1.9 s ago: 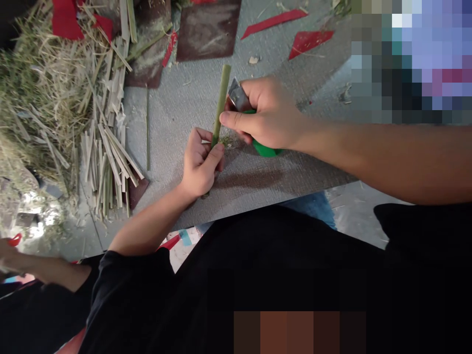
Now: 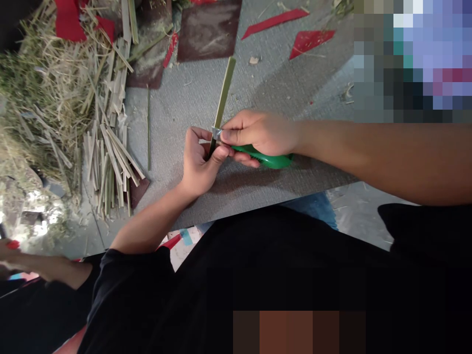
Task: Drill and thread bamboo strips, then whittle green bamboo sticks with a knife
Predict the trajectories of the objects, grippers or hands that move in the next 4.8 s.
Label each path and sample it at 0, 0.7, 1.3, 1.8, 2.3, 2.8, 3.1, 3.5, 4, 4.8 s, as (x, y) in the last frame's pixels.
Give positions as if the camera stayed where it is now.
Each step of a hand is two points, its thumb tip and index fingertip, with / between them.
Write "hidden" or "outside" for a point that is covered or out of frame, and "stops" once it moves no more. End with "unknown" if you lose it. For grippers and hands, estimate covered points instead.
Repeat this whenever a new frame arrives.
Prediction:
left hand: (227, 152)/(208, 144) (231, 158)/(205, 145) (230, 158)/(206, 145) (235, 161)/(209, 144) (239, 159)/(212, 143) (238, 170)/(212, 143) (236, 164)/(211, 144) (233, 163)/(212, 145) (238, 171)/(213, 146) (238, 176)/(215, 147)
right hand: (205, 139)/(231, 154) (203, 138)/(232, 158) (202, 138)/(228, 156) (206, 147)/(231, 163) (206, 147)/(232, 163) (207, 153)/(234, 166) (205, 145)/(232, 161) (205, 144)/(232, 160) (208, 154)/(235, 166) (208, 156)/(236, 168)

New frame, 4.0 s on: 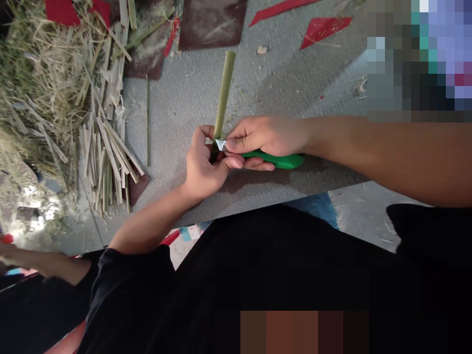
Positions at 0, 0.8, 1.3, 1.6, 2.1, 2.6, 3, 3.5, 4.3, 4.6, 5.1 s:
left hand: (243, 169)/(216, 142) (243, 174)/(218, 143) (239, 171)/(218, 143) (240, 174)/(219, 144) (240, 181)/(221, 147) (240, 181)/(221, 146) (242, 179)/(219, 146) (240, 169)/(216, 146) (244, 176)/(217, 145) (239, 164)/(215, 144) (241, 165)/(215, 144)
right hand: (211, 151)/(240, 164) (212, 152)/(241, 165) (210, 148)/(239, 164) (210, 153)/(239, 167) (209, 156)/(238, 168) (209, 156)/(238, 168) (210, 155)/(240, 167) (208, 149)/(237, 164) (212, 157)/(242, 168) (205, 143)/(236, 161) (208, 146)/(237, 162)

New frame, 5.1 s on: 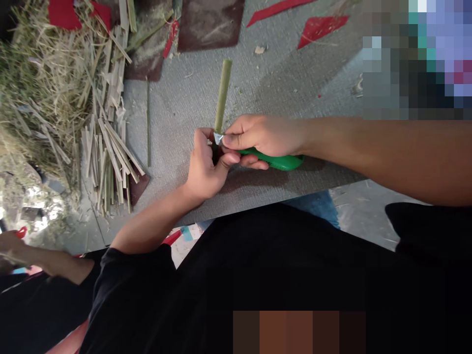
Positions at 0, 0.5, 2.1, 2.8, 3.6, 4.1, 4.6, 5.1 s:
green bamboo strip: (221, 110) (220, 110) (219, 108) (221, 108) (222, 97) (232, 101) (231, 96) (234, 101)
green-handled utility knife: (260, 154) (259, 154) (263, 140) (267, 101) (251, 137) (246, 158) stops
left hand: (239, 165)/(214, 144) (237, 159)/(213, 145) (247, 165)/(217, 143) (223, 142)/(215, 145) (224, 135)/(212, 139) (239, 160)/(218, 148) (230, 154)/(214, 147) (232, 161)/(217, 151)
right hand: (206, 146)/(235, 161) (205, 143)/(233, 160) (213, 143)/(240, 153) (229, 71)/(239, 96) (216, 123)/(233, 141) (213, 152)/(241, 161) (209, 143)/(237, 157) (209, 151)/(240, 163)

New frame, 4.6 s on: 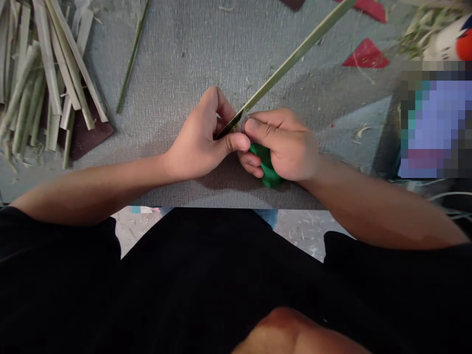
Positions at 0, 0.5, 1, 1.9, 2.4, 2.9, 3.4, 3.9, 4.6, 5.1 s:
green bamboo strip: (286, 67) (291, 75) (290, 78) (291, 79) (281, 71) (281, 74) (285, 74) (278, 75) (276, 71) (281, 72)
green-handled utility knife: (262, 156) (263, 159) (261, 161) (263, 161) (259, 156) (262, 160) (264, 160) (263, 155) (267, 152) (274, 149)
left hand: (248, 144)/(219, 125) (251, 154)/(224, 132) (250, 155)/(226, 135) (253, 151)/(223, 135) (252, 147)/(224, 129) (250, 146)/(230, 132) (255, 154)/(227, 132) (257, 140)/(230, 132) (259, 134)/(228, 132) (258, 144)/(224, 131)
right hand: (230, 117)/(247, 150) (229, 129)/(251, 158) (227, 134)/(250, 163) (227, 135)/(252, 164) (224, 122)/(250, 155) (222, 133)/(247, 158) (227, 136)/(251, 161) (225, 127)/(251, 151) (229, 120)/(248, 150) (236, 118)/(256, 147)

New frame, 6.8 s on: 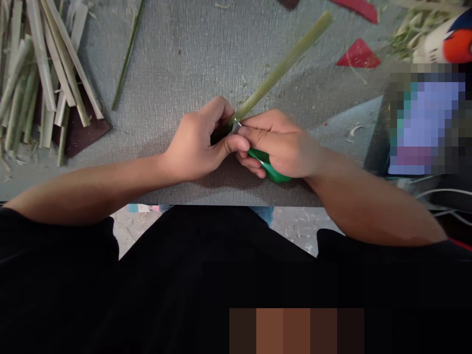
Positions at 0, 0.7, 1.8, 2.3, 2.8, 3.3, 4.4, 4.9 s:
green bamboo strip: (272, 79) (274, 75) (276, 78) (275, 80) (275, 75) (281, 75) (276, 80) (275, 76)
right hand: (222, 131)/(247, 154) (218, 132)/(247, 156) (217, 140)/(245, 162) (218, 139)/(247, 159) (216, 139)/(247, 161) (218, 139)/(245, 160) (218, 133)/(244, 159) (222, 140)/(252, 161)

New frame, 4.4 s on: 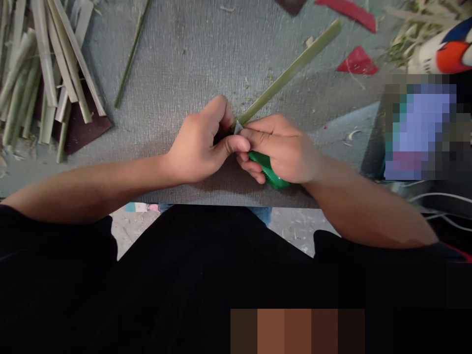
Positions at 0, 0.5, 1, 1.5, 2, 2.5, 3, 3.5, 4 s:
green bamboo strip: (280, 83) (279, 79) (281, 85) (284, 87) (281, 80) (276, 77) (276, 79) (275, 71) (283, 74)
left hand: (249, 153)/(217, 134) (250, 159)/(225, 134) (248, 159)/(223, 137) (244, 164)/(224, 138) (245, 156)/(225, 134) (244, 145)/(221, 132) (241, 151)/(223, 133) (253, 144)/(221, 129) (245, 166)/(221, 133)
right hand: (221, 133)/(246, 159) (225, 139)/(254, 162) (222, 138)/(249, 163) (220, 140)/(250, 164) (217, 141)/(247, 164) (220, 135)/(246, 160) (219, 139)/(247, 161) (221, 131)/(246, 156) (223, 143)/(254, 164)

